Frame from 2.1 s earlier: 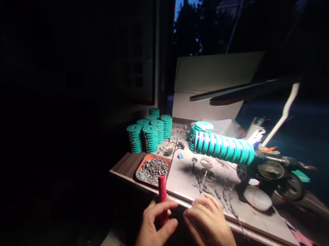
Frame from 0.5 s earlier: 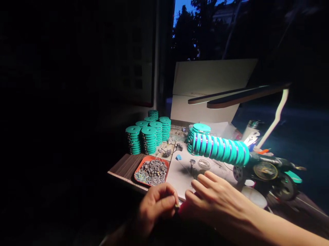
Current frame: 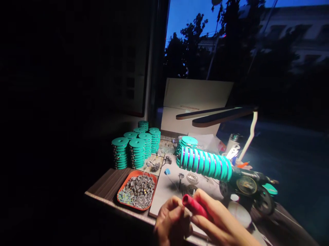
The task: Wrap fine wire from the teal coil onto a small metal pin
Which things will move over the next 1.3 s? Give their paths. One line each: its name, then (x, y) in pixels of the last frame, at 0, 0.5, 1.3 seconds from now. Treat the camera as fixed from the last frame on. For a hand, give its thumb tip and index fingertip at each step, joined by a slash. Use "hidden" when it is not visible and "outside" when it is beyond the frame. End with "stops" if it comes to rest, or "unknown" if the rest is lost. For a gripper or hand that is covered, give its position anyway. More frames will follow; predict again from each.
red cylindrical rod tool: (198, 208) (185, 199) (184, 210)
right hand: (191, 215)/(193, 214) (185, 200)/(182, 208) (184, 210)/(185, 218)

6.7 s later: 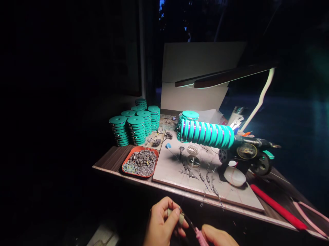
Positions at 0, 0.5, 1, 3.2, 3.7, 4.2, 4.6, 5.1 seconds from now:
small metal pin with fine wire and beads: (180, 215) (179, 222) (180, 225) hidden (191, 169) (190, 172) (192, 182) (188, 206)
left hand: (184, 206)/(180, 215) (182, 207)/(181, 214) (182, 208)/(181, 215) (196, 141)/(197, 137) (189, 161)/(195, 166) (190, 165)/(192, 175) (193, 172)/(198, 184) (187, 191)/(194, 203)

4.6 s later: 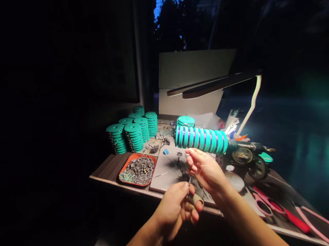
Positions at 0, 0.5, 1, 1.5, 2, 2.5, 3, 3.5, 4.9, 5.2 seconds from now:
small metal pin with fine wire and beads: (188, 191) (184, 218) (183, 220) (185, 216) (185, 217) (184, 216) (192, 181) (192, 180) (183, 219) (182, 220)
left hand: (189, 181)/(194, 193) (184, 201)/(191, 214) (183, 202)/(189, 216) (192, 219)/(193, 212) (188, 224)/(193, 213) (184, 214)/(193, 209) (197, 181)/(201, 180) (196, 168)/(202, 172) (192, 187)/(196, 201) (191, 187)/(196, 202)

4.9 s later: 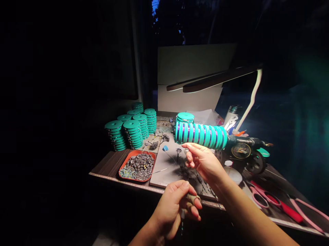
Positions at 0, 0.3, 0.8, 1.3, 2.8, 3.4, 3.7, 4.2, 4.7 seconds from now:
small metal pin with fine wire and beads: (182, 212) (182, 212) (184, 210) (183, 211) (181, 210) (185, 201) (185, 194) (185, 183) (186, 192)
left hand: (191, 182)/(196, 194) (190, 181)/(195, 195) (188, 184)/(193, 194) (189, 187)/(192, 198) (185, 193)/(190, 202) (187, 201)/(190, 190) (195, 194)/(199, 181) (193, 159)/(196, 159) (192, 171)/(192, 177)

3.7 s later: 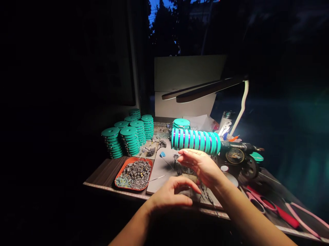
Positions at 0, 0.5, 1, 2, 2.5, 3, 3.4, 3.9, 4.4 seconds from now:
small metal pin with fine wire and beads: (183, 203) (183, 191) (183, 201) (183, 198) (183, 201) (185, 203) (182, 211) (184, 198) (182, 208)
left hand: (193, 203)/(197, 188) (190, 166)/(193, 165) (189, 178)/(190, 185) (188, 180)/(190, 184) (189, 178)/(189, 182) (188, 184)/(190, 186) (187, 186)/(191, 189) (190, 188)/(193, 192) (188, 192)/(189, 191)
right hand: (183, 150)/(180, 153) (184, 150)/(180, 153) (183, 150)/(180, 154) (183, 150)/(180, 153) (183, 149)/(180, 153) (183, 150)/(180, 153) (183, 172)/(180, 169) (183, 187)/(186, 190) (189, 179)/(188, 173)

